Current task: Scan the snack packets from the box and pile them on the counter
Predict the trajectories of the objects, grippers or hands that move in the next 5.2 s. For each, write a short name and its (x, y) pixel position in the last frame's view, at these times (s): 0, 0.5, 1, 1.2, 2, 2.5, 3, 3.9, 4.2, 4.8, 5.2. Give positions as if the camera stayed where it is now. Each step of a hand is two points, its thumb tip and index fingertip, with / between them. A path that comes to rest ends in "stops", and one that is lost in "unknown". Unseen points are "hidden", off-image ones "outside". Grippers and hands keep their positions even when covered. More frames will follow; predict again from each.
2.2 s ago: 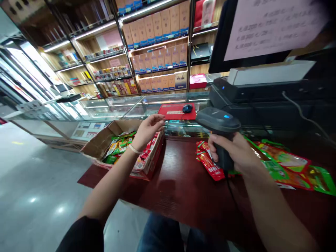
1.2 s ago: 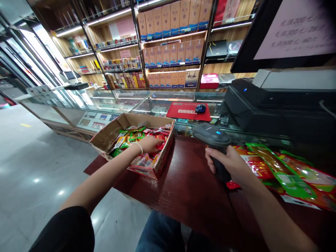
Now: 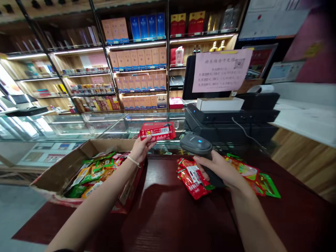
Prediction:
black handheld barcode scanner: (198, 149) (216, 144) (281, 142) (294, 141) (245, 140) (184, 151) (165, 161) (177, 155) (182, 154) (190, 149) (252, 141)
red and white snack packet: (158, 132) (160, 138) (203, 171) (202, 168) (208, 170) stops
long red snack packet: hidden hidden hidden hidden hidden hidden hidden (129, 137) (146, 138) (147, 143) (175, 159)
left hand: (152, 135)/(152, 134) (158, 140)/(157, 138) (206, 177)/(214, 171) (216, 184)/(226, 175) (202, 173)/(205, 166) (133, 153)/(134, 152) (132, 167)/(126, 170) (128, 144)/(129, 142) (150, 144)/(148, 142) (152, 149)/(151, 146) (179, 168)/(179, 162)
right hand: (194, 156)/(198, 158) (210, 149)/(214, 154) (269, 146)/(261, 144) (282, 145)/(271, 144) (234, 145)/(233, 146) (177, 157)/(181, 162) (158, 167)/(164, 173) (170, 161)/(177, 169) (175, 160)/(183, 165) (187, 156)/(192, 156) (241, 145)/(245, 148)

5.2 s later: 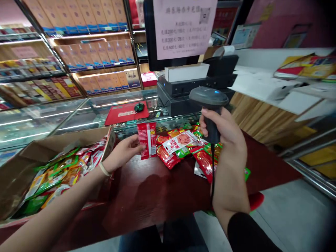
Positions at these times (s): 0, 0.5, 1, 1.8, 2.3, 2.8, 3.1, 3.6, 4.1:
black handheld barcode scanner: (209, 106) (233, 100) (204, 106) (118, 155) (106, 167) (118, 155) (134, 137) (139, 133) (152, 123)
long red snack packet: (147, 140) (194, 149) (193, 154) stops
small red-edged yellow snack packet: hidden hidden hidden hidden (56, 183) (39, 159) (83, 141) (100, 136) (107, 135)
left hand: (147, 148)/(148, 143) (188, 146)/(192, 143) (152, 139)/(155, 136) (66, 171)/(70, 167) (76, 183)/(75, 171) (54, 144)/(64, 143) (99, 130)/(102, 130) (109, 128)/(108, 131) (113, 127)/(111, 129)
right hand: (200, 112)/(204, 114) (224, 107)/(224, 110) (195, 112)/(197, 113) (110, 166)/(124, 169) (96, 180)/(113, 175) (108, 166)/(123, 163) (127, 145)/(137, 145) (133, 140)/(142, 140) (147, 131)/(154, 130)

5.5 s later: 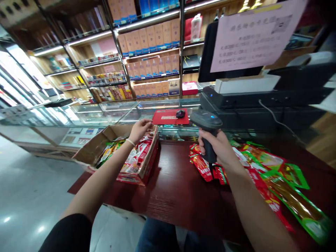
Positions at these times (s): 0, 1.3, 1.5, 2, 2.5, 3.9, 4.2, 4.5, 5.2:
black handheld barcode scanner: (207, 127) (174, 129) (191, 126) (227, 141) (220, 148) (209, 154) (207, 157) (212, 153) (321, 150)
green-edged brown snack packet: hidden (126, 133) (138, 131) (187, 151) hidden (177, 149) (177, 149) (178, 148) (240, 155)
left hand: (153, 123)/(153, 123) (118, 126)/(116, 127) (126, 120)/(125, 124) (172, 137)/(172, 138) unknown
right hand: (199, 131)/(202, 135) (168, 134)/(173, 138) (184, 133)/(187, 137) (220, 144)/(222, 151) (215, 150)/(218, 160) (204, 159)/(209, 164) (201, 163)/(208, 168) (207, 158)/(212, 163) (311, 148)/(308, 159)

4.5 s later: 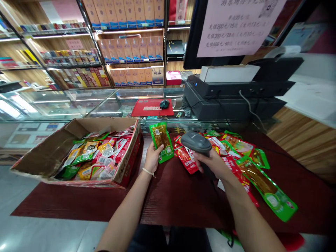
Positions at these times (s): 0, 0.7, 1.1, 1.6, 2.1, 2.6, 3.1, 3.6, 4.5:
black handheld barcode scanner: (197, 146) (293, 139) (287, 137) (210, 131) (142, 132) (148, 131) (174, 120) (192, 122) (314, 113)
green-edged brown snack packet: (162, 141) (220, 145) (221, 145) (215, 145) stops
small orange and white snack packet: hidden hidden hidden hidden hidden (102, 147) (123, 123) (157, 112) (194, 124)
left hand: (165, 145)/(162, 139) (218, 152)/(221, 143) (213, 143)/(215, 137) (160, 135)/(160, 126) (104, 138)/(102, 137) (106, 151)/(104, 146) (121, 124)/(120, 122) (154, 113)/(152, 113) (191, 124)/(187, 123)
right hand: (192, 153)/(197, 157) (286, 137)/(281, 147) (278, 137)/(272, 143) (202, 135)/(202, 139) (135, 138)/(142, 141) (140, 137)/(147, 140) (165, 126)/(170, 132) (187, 128)/(193, 131) (301, 112)/(285, 115)

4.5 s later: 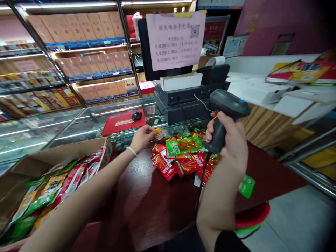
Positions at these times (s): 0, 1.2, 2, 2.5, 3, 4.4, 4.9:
black handheld barcode scanner: (227, 112) (145, 125) (119, 141) (123, 140) (158, 142) (164, 151) (158, 158)
small orange and white snack packet: (159, 133) hidden (188, 145) stops
small orange and white snack packet: hidden hidden hidden (80, 146) (126, 151) (131, 158) (133, 156)
left hand: (158, 132)/(155, 133) (97, 143)/(99, 139) (106, 154)/(108, 152) (86, 142)/(87, 141) (126, 151)/(128, 145) (137, 162)/(136, 156) (136, 161)/(133, 157)
right hand: (219, 113)/(214, 116) (136, 134)/(141, 135) (111, 150)/(116, 149) (114, 148)/(119, 146) (152, 147)/(154, 147) (160, 155)/(162, 158) (154, 165)/(160, 165)

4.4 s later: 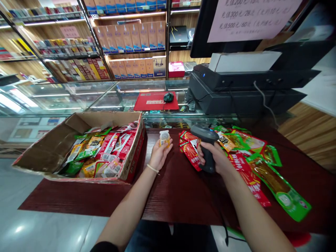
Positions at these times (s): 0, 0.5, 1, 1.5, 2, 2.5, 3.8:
black handheld barcode scanner: (205, 140) (196, 145) (192, 148) (272, 132) (283, 133) (236, 132) (139, 145)
small orange and white snack packet: (164, 139) (165, 137) (166, 137) (184, 136) (208, 142) hidden (219, 141)
left hand: (169, 143)/(167, 138) (166, 142)/(163, 138) (165, 141)/(163, 136) (189, 140)/(189, 135) (214, 151)/(219, 142) (185, 141)/(188, 132) (106, 148)/(104, 149)
right hand: (200, 143)/(201, 147) (191, 151)/(196, 154) (188, 155)/(193, 157) (261, 132)/(257, 140) (274, 133)/(269, 141) (227, 133)/(228, 139) (131, 154)/(140, 153)

